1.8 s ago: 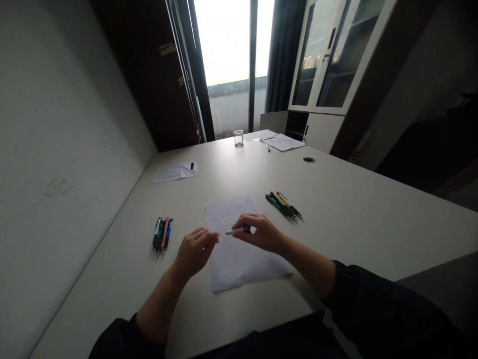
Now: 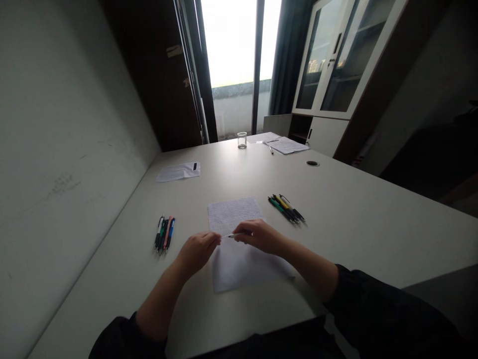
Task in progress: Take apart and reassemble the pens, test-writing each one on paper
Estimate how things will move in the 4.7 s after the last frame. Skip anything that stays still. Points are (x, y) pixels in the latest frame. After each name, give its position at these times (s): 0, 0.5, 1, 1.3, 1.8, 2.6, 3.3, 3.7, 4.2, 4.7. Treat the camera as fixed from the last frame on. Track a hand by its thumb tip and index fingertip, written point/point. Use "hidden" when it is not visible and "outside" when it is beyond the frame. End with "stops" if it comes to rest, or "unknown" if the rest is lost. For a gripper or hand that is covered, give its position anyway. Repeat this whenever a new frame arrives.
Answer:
left hand: (218, 241)/(222, 242) (218, 242)/(222, 239) (220, 244)/(224, 235) (220, 246)/(225, 232) (223, 248)/(227, 233) (226, 247)/(232, 229) (225, 243)/(228, 230) stops
right hand: (236, 239)/(234, 237) (236, 238)/(234, 236) (235, 239)/(233, 236) (234, 240)/(232, 236) (233, 242)/(231, 239) (229, 242)/(228, 237) (232, 239)/(234, 236) (232, 241)/(234, 237) (233, 238)/(240, 245) (233, 238)/(238, 240)

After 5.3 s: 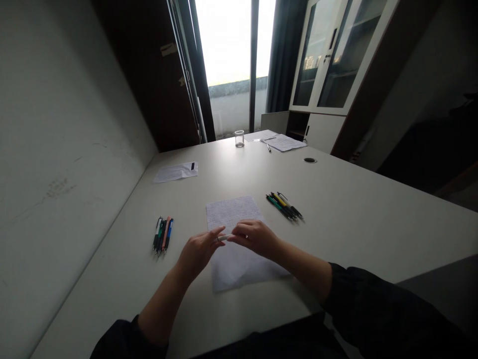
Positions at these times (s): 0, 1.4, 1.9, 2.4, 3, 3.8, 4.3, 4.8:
white retractable pen: (232, 235) (229, 234) (226, 231) (226, 231) (224, 229) (221, 227) (257, 205) (265, 206)
left hand: (223, 245)/(225, 228) (222, 243)/(220, 238) (218, 237)/(219, 236) (218, 237)/(219, 236) (217, 236)/(218, 232) (215, 233)/(210, 222) (212, 235)/(210, 221) (213, 238)/(211, 223)
right hand: (230, 239)/(235, 240) (229, 237)/(231, 234) (233, 228)/(238, 235) (233, 231)/(233, 232) (234, 226)/(236, 231) (233, 234)/(227, 229) (253, 203)/(261, 182) (263, 192)/(264, 181)

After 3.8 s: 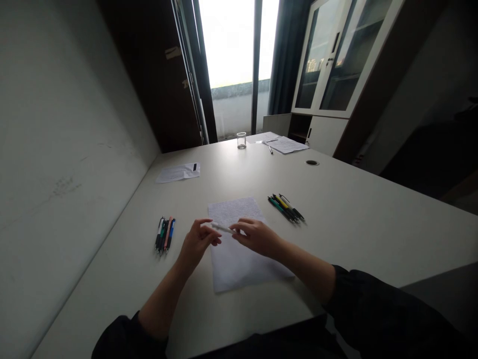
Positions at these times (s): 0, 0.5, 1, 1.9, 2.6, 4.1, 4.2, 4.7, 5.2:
white retractable pen: (223, 228) (260, 207) (268, 208) (267, 211) (267, 213) (262, 214) (263, 211) (263, 209) (257, 214)
left hand: (218, 234)/(213, 223) (214, 236)/(213, 222) (215, 239)/(214, 224) (217, 240)/(215, 224) (217, 240)/(216, 224) (216, 239)/(218, 229) (216, 239)/(219, 233) (220, 249)/(222, 234) (218, 258)/(216, 233)
right hand: (235, 235)/(230, 230) (256, 204)/(264, 184) (266, 194)/(267, 183) (265, 196)/(266, 187) (265, 196)/(264, 189) (259, 200)/(261, 188) (259, 200)/(262, 189) (256, 204)/(255, 206) (243, 216)/(245, 219)

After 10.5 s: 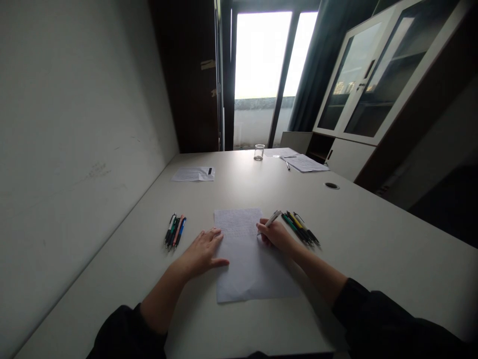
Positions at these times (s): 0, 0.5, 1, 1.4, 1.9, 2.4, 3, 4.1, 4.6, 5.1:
white retractable pen: (270, 221) (270, 221) (277, 218) (287, 213) (300, 207) (303, 208) (309, 218) stops
right hand: (258, 227)/(263, 233) (258, 225)/(262, 232) (264, 217)/(268, 229) (276, 210)/(285, 203) (292, 208)/(301, 194) (299, 208)/(300, 199) (305, 217)/(307, 221) (307, 216)/(312, 222) (306, 213)/(309, 217) (304, 212)/(305, 215)

